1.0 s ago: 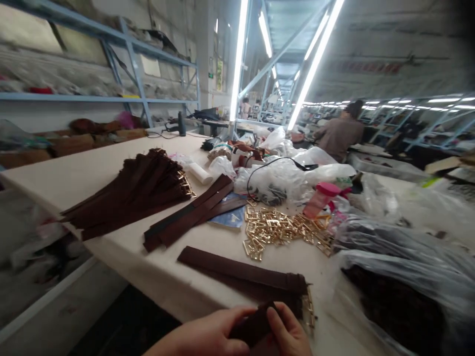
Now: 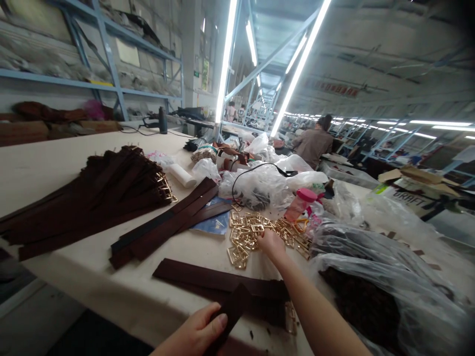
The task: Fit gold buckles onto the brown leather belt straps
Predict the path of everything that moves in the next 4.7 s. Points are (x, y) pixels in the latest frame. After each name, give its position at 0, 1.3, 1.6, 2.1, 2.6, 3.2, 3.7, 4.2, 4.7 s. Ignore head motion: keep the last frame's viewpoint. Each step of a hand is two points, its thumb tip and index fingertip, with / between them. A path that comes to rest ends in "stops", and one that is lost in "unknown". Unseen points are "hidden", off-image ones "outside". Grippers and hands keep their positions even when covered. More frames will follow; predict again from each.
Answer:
brown leather strap: (229, 313) (219, 315) (221, 316) (221, 337) (220, 341) (219, 344) (220, 343) (217, 350) (219, 350)
gold buckle: hidden (241, 286) (235, 284) (231, 307) (227, 325) (224, 330) (221, 333) (217, 341) (215, 336)
left hand: (229, 314)/(227, 324) (225, 317)/(224, 326) (226, 317)/(225, 328) (234, 332)/(232, 339) (233, 332)/(233, 338) (231, 340)/(230, 353) (228, 348)/outside outside outside
right hand: (259, 236)/(262, 239) (245, 289)/(239, 292) (240, 286)/(238, 287) (235, 308)/(235, 300) (245, 312)/(237, 310) (234, 329)/(233, 322) (233, 334)/(228, 328) (231, 337)/(229, 330) (229, 348)/(226, 332)

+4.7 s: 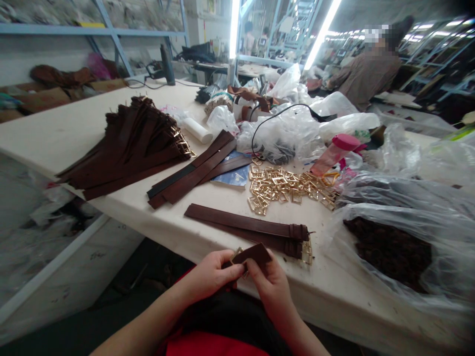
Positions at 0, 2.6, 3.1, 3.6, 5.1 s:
brown leather strap: (241, 263) hidden hidden (251, 257) (248, 282)
gold buckle: (237, 254) hidden hidden hidden (274, 272)
small brown leather keeper loop: hidden (335, 242) (299, 248) (262, 254) (262, 274)
right hand: (249, 263)/(247, 253) (341, 243)/(338, 250) unknown

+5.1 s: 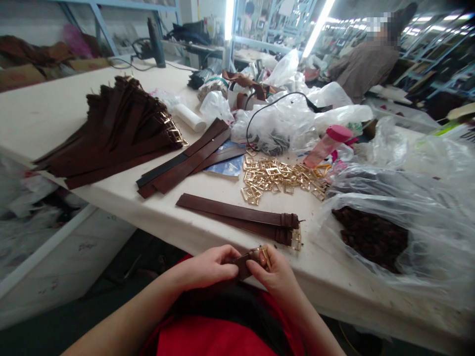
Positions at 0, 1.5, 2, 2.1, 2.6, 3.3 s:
brown leather strap: (239, 267) (239, 270) (238, 269) (238, 268) (241, 264) (261, 222)
gold buckle: (264, 257) (271, 248) (272, 258) (270, 257) (270, 260) (307, 232)
left hand: (240, 272)/(243, 266) (248, 262)/(252, 257) (248, 274)/(249, 277) (247, 278)/(246, 282) (250, 275)/(251, 284) (264, 223)/(262, 214)
right hand: (250, 262)/(261, 266) (258, 248)/(254, 242) (257, 257)/(254, 250) (256, 258)/(253, 250) (254, 259)/(252, 249) (302, 230)/(303, 218)

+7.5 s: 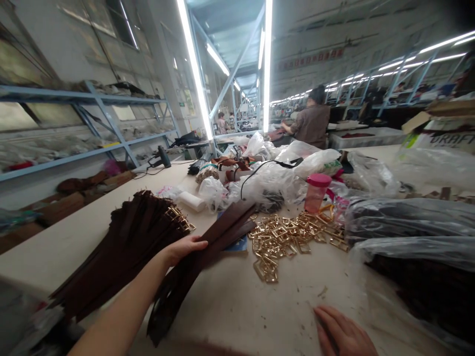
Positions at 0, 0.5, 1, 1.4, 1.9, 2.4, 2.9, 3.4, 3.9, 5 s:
bunch of plain brown leather straps: (197, 257) (206, 264) (214, 276) (217, 272) (221, 267) (227, 261) (225, 262) (222, 262) (221, 263) (218, 265)
left hand: (210, 243)/(211, 243) (214, 263)/(205, 251) (220, 283)/(209, 256) (215, 291)/(212, 259) (219, 268)/(214, 252) (227, 271)/(222, 249) (231, 270)/(224, 247) (223, 261)/(214, 252) (213, 256)/(213, 247) (212, 259)/(209, 246)

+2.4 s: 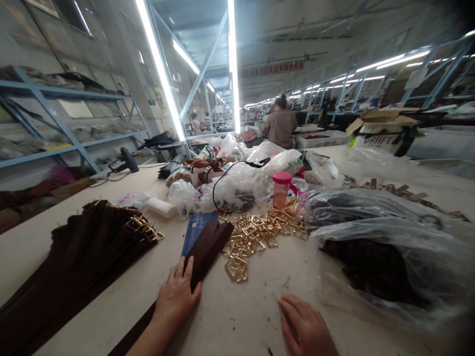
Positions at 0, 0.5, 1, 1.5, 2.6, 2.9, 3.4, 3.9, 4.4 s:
bunch of plain brown leather straps: (191, 271) (190, 272) (186, 272) (185, 274) (183, 276) (186, 279) (179, 276) (174, 274) (173, 263)
left hand: (195, 280)/(190, 258) (199, 278)/(192, 255) (190, 271)/(182, 262) (178, 268)/(180, 257) (178, 270)/(176, 256) (193, 289)/(184, 262) (185, 284)/(178, 259) (179, 273)/(170, 253) (177, 269)/(174, 245)

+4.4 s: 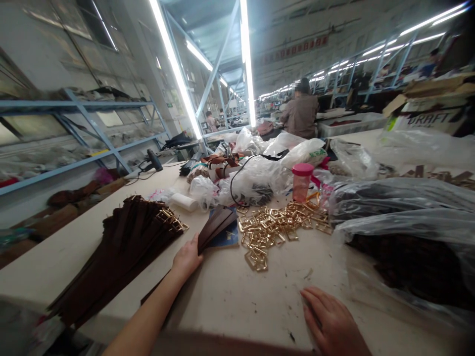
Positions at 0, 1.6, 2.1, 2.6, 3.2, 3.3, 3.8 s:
bunch of plain brown leather straps: (197, 249) (181, 277) stops
brown leather strap: hidden (293, 317) (281, 339) (277, 333) (272, 335) (272, 330) (273, 324)
left hand: (201, 254)/(197, 234) (297, 331)/(294, 332) (295, 330)/(295, 338) (279, 332)/(277, 345) (282, 325)/(292, 342) (281, 323)/(290, 340) (278, 316)/(285, 342)
right hand: (305, 309)/(302, 293) (349, 295)/(341, 281) (430, 280)/(433, 282) unknown

